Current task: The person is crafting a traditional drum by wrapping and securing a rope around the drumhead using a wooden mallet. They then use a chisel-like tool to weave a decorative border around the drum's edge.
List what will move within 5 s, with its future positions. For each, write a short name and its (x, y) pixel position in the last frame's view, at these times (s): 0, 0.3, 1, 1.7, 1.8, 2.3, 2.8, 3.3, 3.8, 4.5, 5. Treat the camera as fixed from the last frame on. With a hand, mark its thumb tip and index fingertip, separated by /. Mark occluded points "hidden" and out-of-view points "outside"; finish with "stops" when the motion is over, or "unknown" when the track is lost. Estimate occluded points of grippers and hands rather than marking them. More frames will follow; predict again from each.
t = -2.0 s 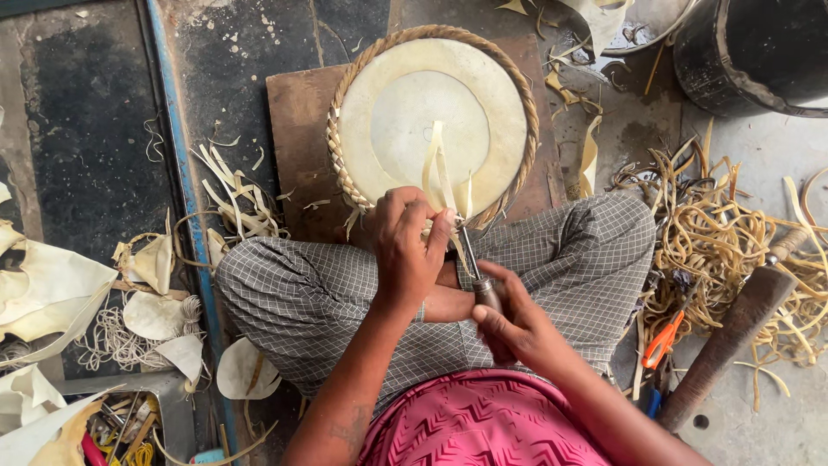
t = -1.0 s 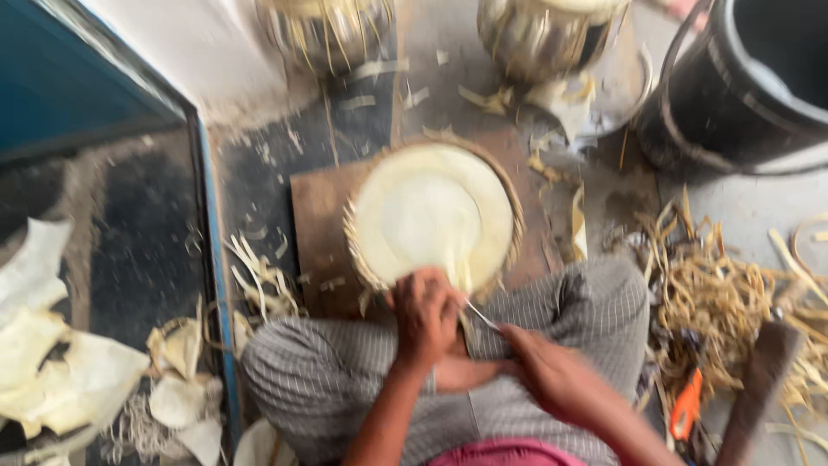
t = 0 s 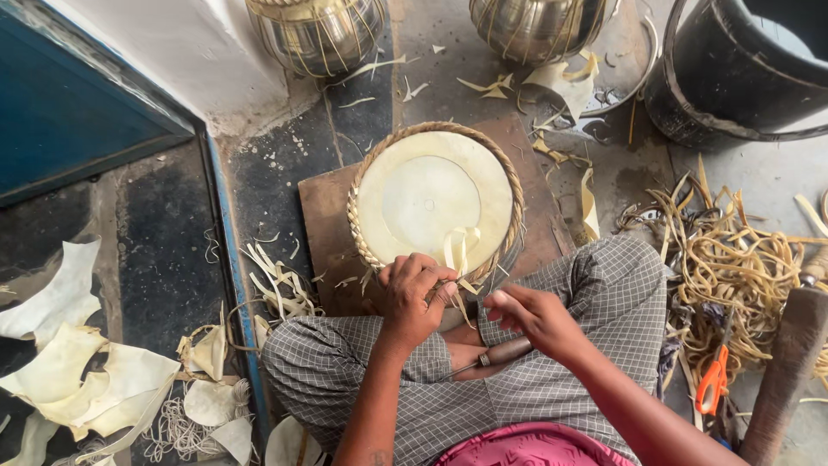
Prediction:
wooden-handled metal awl: (499, 355) (499, 355) (499, 355) (499, 355) (499, 355) (551, 308) (514, 205) (468, 204) (486, 242) (551, 312) (561, 314)
long pale rawhide strip: (459, 246) (468, 253) (510, 310) (516, 311) (522, 323) (540, 310) stops
left hand: (457, 286)/(454, 277) (461, 276)/(457, 270) (468, 286)/(455, 267) (469, 287)/(464, 276) (469, 287)/(462, 278) (473, 284)/(462, 270) (475, 281)/(465, 274) stops
right hand: (499, 295)/(486, 302) (491, 286)/(497, 308) (496, 294)/(507, 318) (496, 294)/(493, 312) (515, 302)/(515, 312) (564, 322)/(554, 296) (572, 214)/(565, 165) (507, 226)/(517, 185) (508, 273)/(545, 247) (561, 340)/(542, 287) (570, 335)/(551, 293)

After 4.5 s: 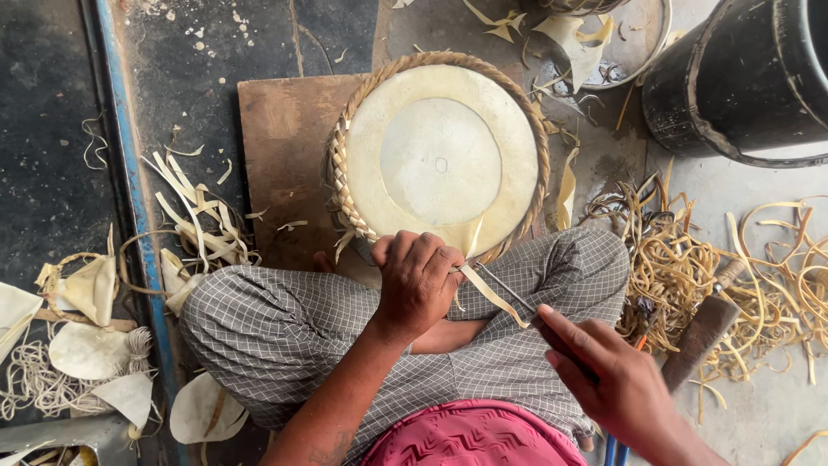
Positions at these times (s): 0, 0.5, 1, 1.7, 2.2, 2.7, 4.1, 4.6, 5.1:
wooden-handled metal awl: (551, 334) (553, 331) (524, 332) (489, 328) (480, 318) (480, 318) (487, 317) (499, 316) (566, 355)
short pale rawhide strip: (475, 237) (475, 237) (475, 237) (483, 239) (483, 248) (478, 276) (469, 272) (473, 273) (479, 280)
left hand: (464, 269)/(461, 261) (465, 270)/(459, 264) (464, 272)/(455, 263) (456, 252)/(472, 230) (478, 229)/(480, 225) (498, 264)/(494, 253) (476, 247)/(473, 238) (462, 256)/(469, 236) (453, 266)/(470, 253)
right hand: (547, 358)/(539, 299) (548, 348)/(540, 302) (514, 349)/(521, 308) (480, 331)/(459, 312) (475, 325)/(454, 316) (475, 325)/(451, 314) (471, 321)/(450, 309) (472, 326)/(468, 289) (536, 365)/(536, 332)

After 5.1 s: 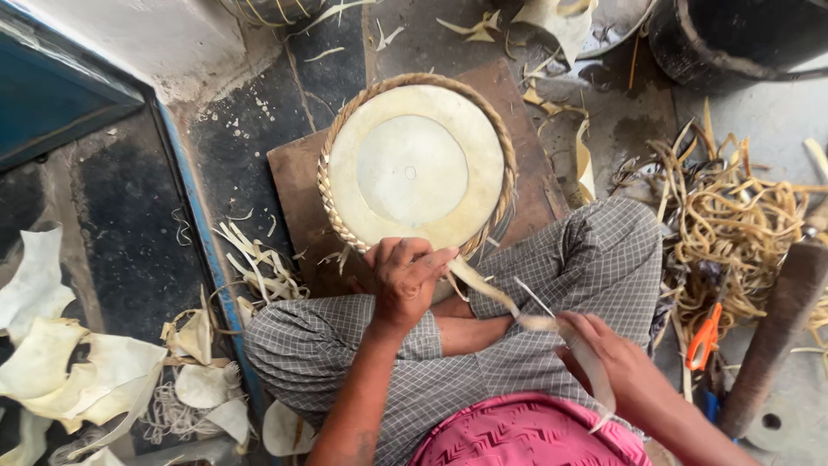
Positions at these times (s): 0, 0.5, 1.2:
wooden-handled metal awl: (565, 329) (498, 317) (498, 317)
left hand: (446, 267)/(452, 251) (440, 276)/(443, 259) (429, 274)/(433, 259)
right hand: (557, 349)/(552, 316) (486, 279)/(471, 287) (520, 253)/(512, 272)

